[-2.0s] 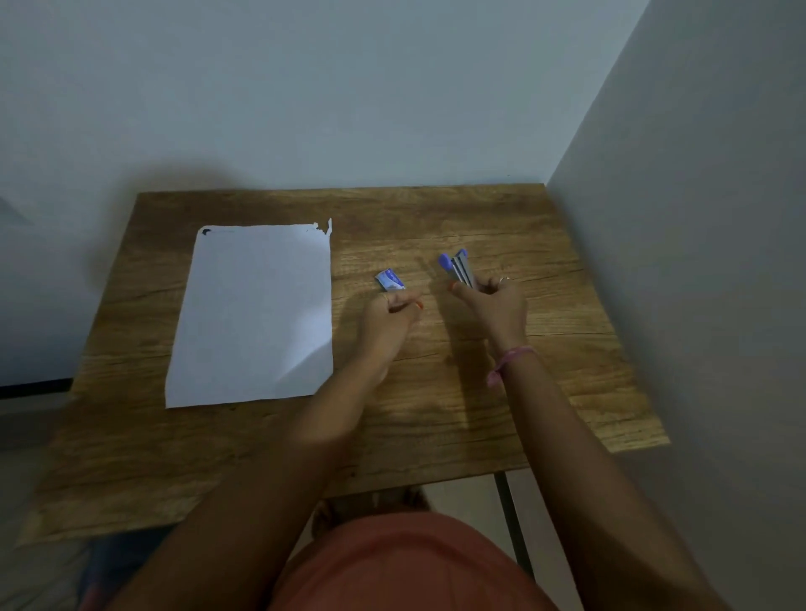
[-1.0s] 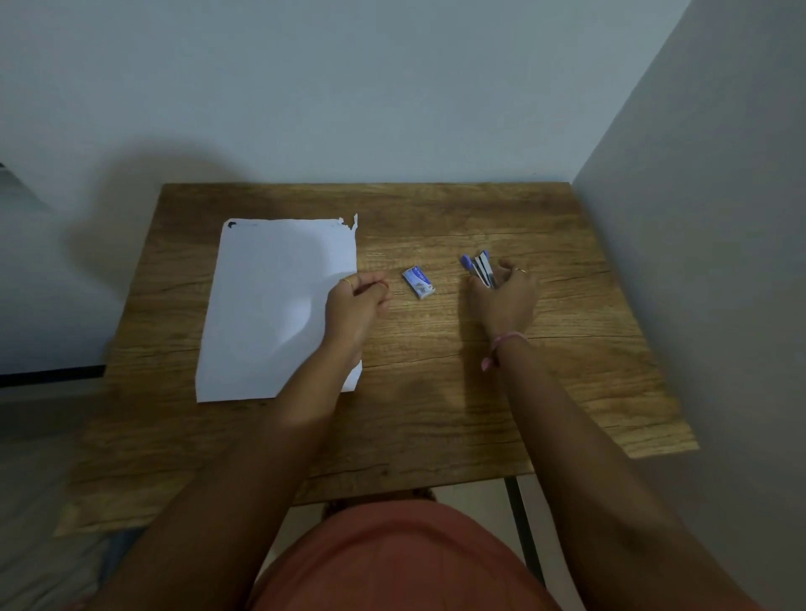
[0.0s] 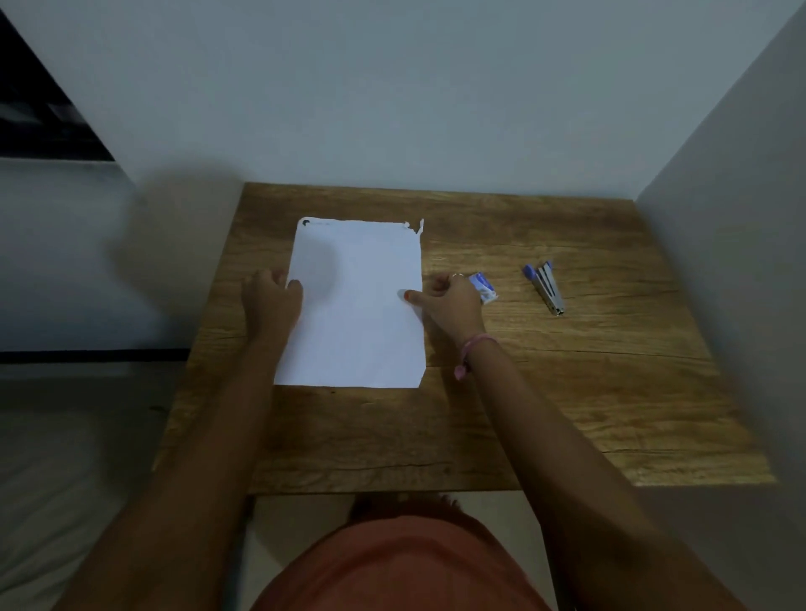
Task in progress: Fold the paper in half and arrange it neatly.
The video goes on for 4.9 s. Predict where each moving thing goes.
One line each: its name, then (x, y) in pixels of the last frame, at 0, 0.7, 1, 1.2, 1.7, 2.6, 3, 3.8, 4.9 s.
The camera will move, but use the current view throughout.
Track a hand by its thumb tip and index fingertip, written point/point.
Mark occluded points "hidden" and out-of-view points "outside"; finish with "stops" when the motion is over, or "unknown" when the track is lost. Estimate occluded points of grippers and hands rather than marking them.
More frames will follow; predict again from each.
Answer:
white paper: (355, 304) (356, 307) (355, 286) (359, 281) (357, 128) (378, 301) (376, 300) (378, 299) (383, 303)
left hand: (293, 280)/(285, 278) (307, 283)/(295, 283) (294, 262)/(287, 266) (293, 234)/(289, 235) (281, 176)/(283, 201) (323, 320)/(311, 343) (323, 319)/(312, 337) (324, 316)/(310, 329) (340, 334)/(320, 335)
right hand: (404, 292)/(431, 281) (400, 292)/(411, 280) (421, 265)/(416, 266) (424, 237)/(422, 242) (444, 159)/(448, 182) (440, 306)/(450, 321) (437, 298)/(445, 308) (437, 298)/(445, 313) (442, 291)/(461, 287)

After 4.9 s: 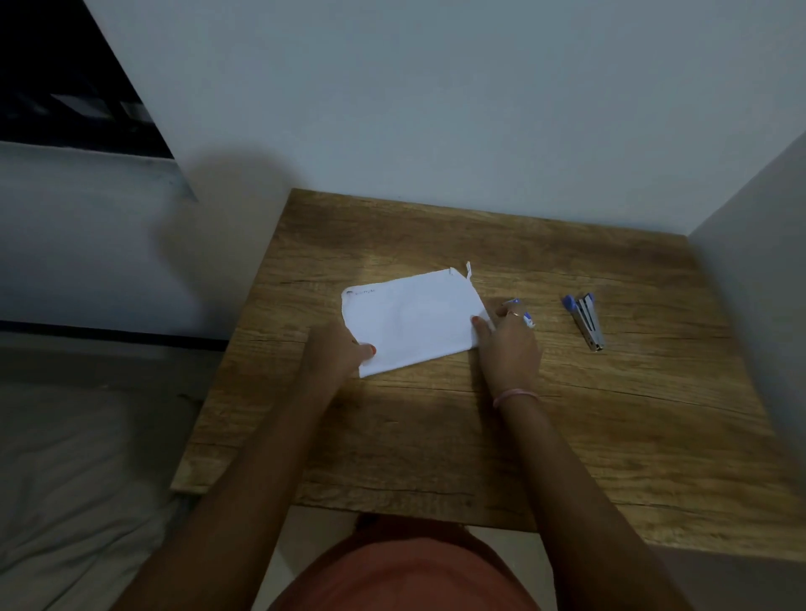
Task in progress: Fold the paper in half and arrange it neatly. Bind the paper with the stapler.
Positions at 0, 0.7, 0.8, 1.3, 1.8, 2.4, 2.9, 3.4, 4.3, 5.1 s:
white paper: (416, 320) (416, 323) (415, 323) (417, 322) (418, 323) (418, 322) (419, 323) (419, 323) (489, 223) (574, 194)
blue and silver stapler: (587, 321) (587, 321) (587, 321) (587, 321) (587, 321) (587, 321) (587, 321) (587, 321) (587, 321) (688, 317)
left hand: (371, 347)/(351, 346) (376, 352)/(359, 359) (376, 351)/(359, 362) (376, 351)/(362, 367) (381, 358)/(358, 354) (382, 375)/(363, 337) (381, 377)/(361, 337) (383, 377)/(363, 338) (446, 277)/(444, 244) (528, 256)/(522, 223)
right hand: (478, 314)/(497, 312) (482, 335)/(482, 327) (479, 344)/(476, 331) (433, 353)/(488, 334) (393, 367)/(483, 331) (452, 344)/(501, 330) (508, 330)/(516, 327) (484, 323)/(497, 324) (597, 310)/(608, 305) (638, 322)/(654, 309)

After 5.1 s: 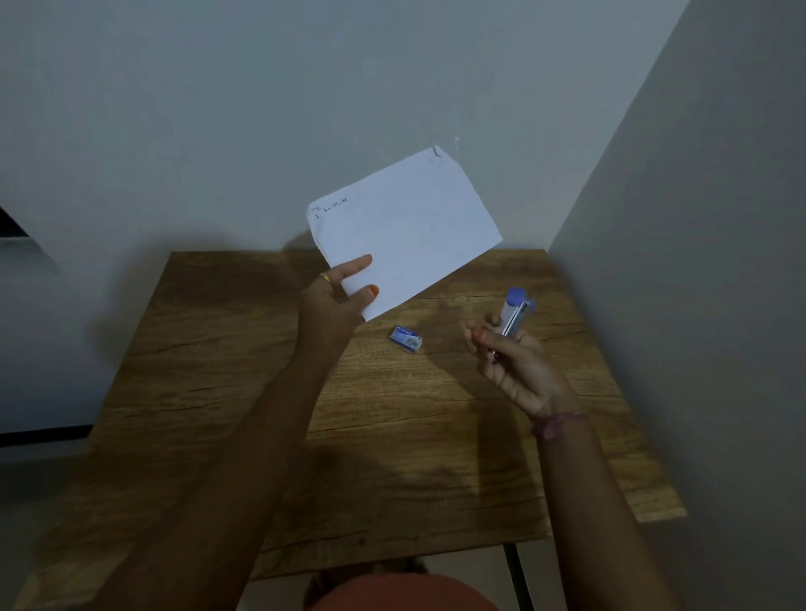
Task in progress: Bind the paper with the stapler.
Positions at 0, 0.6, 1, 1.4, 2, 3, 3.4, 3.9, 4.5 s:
white paper: (403, 231) (453, 218) (470, 231) (469, 227) (433, 250) (449, 214) (456, 213) (467, 206) (461, 215)
blue and silver stapler: (510, 322) (466, 328) (463, 328) (457, 325) (450, 311) (440, 311) (456, 309) (455, 305) (449, 311)
left hand: (375, 289)/(367, 261) (433, 286)/(433, 240) (442, 285)/(456, 243) (446, 279)/(460, 238) (477, 296)/(460, 279) (416, 244)/(432, 233) (421, 244)/(433, 233) (374, 240)/(419, 233) (468, 286)/(449, 253)
right hand: (477, 333)/(486, 320) (483, 292)/(442, 302) (472, 297)/(449, 300) (464, 294)/(451, 298) (449, 284)/(433, 280) (444, 280)/(428, 289) (459, 277)/(444, 284) (461, 277)/(449, 284) (445, 284)/(439, 288)

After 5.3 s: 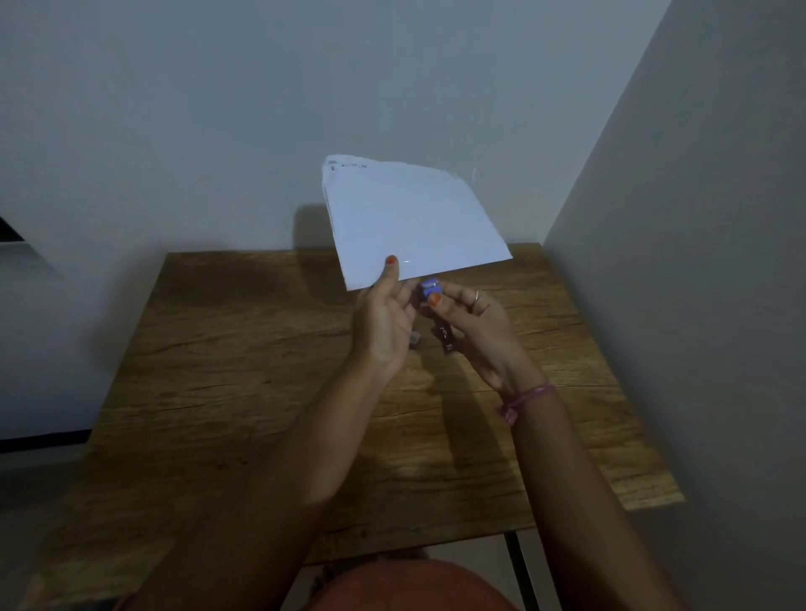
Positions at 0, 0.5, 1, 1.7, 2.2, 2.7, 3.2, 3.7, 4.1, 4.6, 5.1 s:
white paper: (411, 220) (417, 235) (442, 310) (441, 275) (446, 321) (456, 319) (461, 321) (455, 317) (459, 339) (457, 341) (455, 334)
blue and silver stapler: (438, 315) (468, 342) hidden hidden hidden hidden hidden hidden hidden hidden hidden
left hand: (400, 263)/(408, 248) (378, 266)/(380, 253) (386, 285)/(397, 277) (389, 278)/(397, 281) (388, 287)/(401, 284) (397, 288)/(403, 273) (397, 275)/(412, 273) (407, 275)/(401, 263) (419, 290)/(416, 279) (426, 285)/(424, 275) (431, 265)/(427, 271)
right hand: (434, 300)/(426, 290) (449, 341)/(462, 332) (500, 264)/(491, 286) (474, 285)/(461, 275) (482, 297)/(474, 298) (500, 291)/(490, 297) (499, 300)/(493, 306) (505, 299)/(490, 295) (472, 277)/(461, 297) (445, 286)/(439, 293) (444, 276)/(438, 280)

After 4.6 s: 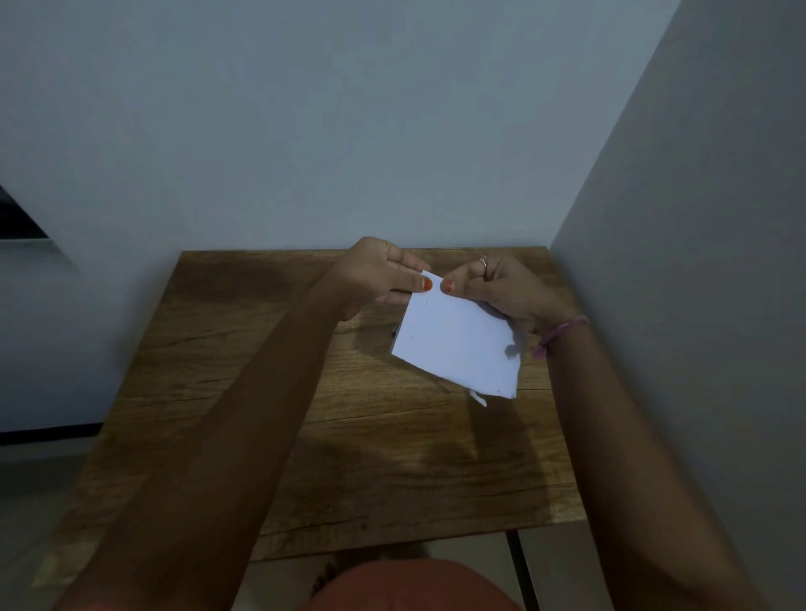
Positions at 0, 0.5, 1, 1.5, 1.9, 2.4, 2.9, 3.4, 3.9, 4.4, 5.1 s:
white paper: (458, 339) (457, 332) (423, 311) (400, 290) (398, 308) (433, 230) (420, 239) (412, 247) (431, 224) (445, 225) (456, 222)
blue and silver stapler: hidden hidden (481, 346) (481, 346) (481, 346) (481, 346) (481, 346) (475, 339) (466, 310) (456, 296) (453, 295)
left hand: (430, 283)/(427, 274) (434, 264)/(431, 270) (407, 239)/(404, 247) (386, 218)/(390, 222) (412, 234)/(415, 239) (372, 263)/(356, 262) (411, 288)/(400, 254) (401, 293)/(391, 257) (420, 280)/(411, 242) (422, 274)/(417, 237) (427, 267)/(426, 228)
right hand: (447, 285)/(442, 291) (446, 275)/(442, 279) (450, 277)/(447, 289) (483, 290)/(476, 299) (431, 286)/(427, 289) (460, 251)/(461, 257) (476, 246)/(476, 248) (463, 349)/(477, 335) (467, 299)/(453, 298) (459, 265)/(435, 278) (450, 267)/(435, 280)

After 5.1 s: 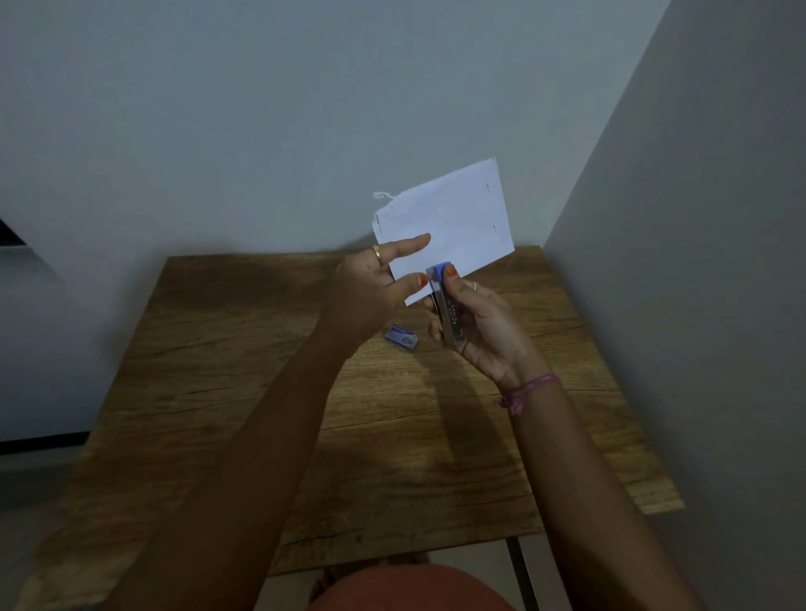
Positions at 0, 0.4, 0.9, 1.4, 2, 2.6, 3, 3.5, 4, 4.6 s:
white paper: (447, 227) (452, 223) (444, 217) (441, 217) (431, 218) (412, 221) (401, 222) (402, 231) (408, 237) (359, 259)
blue and silver stapler: (446, 304) (453, 303) (444, 299) (436, 302) (465, 290) (445, 292) (436, 296) (435, 301) (447, 302) (448, 314)
left hand: (419, 273)/(417, 233) (434, 273)/(353, 195) (452, 272)/(437, 260) (444, 270)/(438, 255) (391, 258)/(398, 248) (432, 275)/(423, 253) (449, 263)/(428, 243) (431, 264)/(426, 244) (359, 251)/(358, 251) (332, 296)/(323, 286)
right hand: (443, 273)/(427, 286) (445, 266)/(431, 281) (434, 269)/(415, 272) (424, 269)/(414, 274) (466, 253)/(449, 262) (447, 253)/(424, 261) (430, 260)/(412, 260) (426, 261)/(415, 270) (440, 257)/(431, 272) (444, 320)/(443, 299)

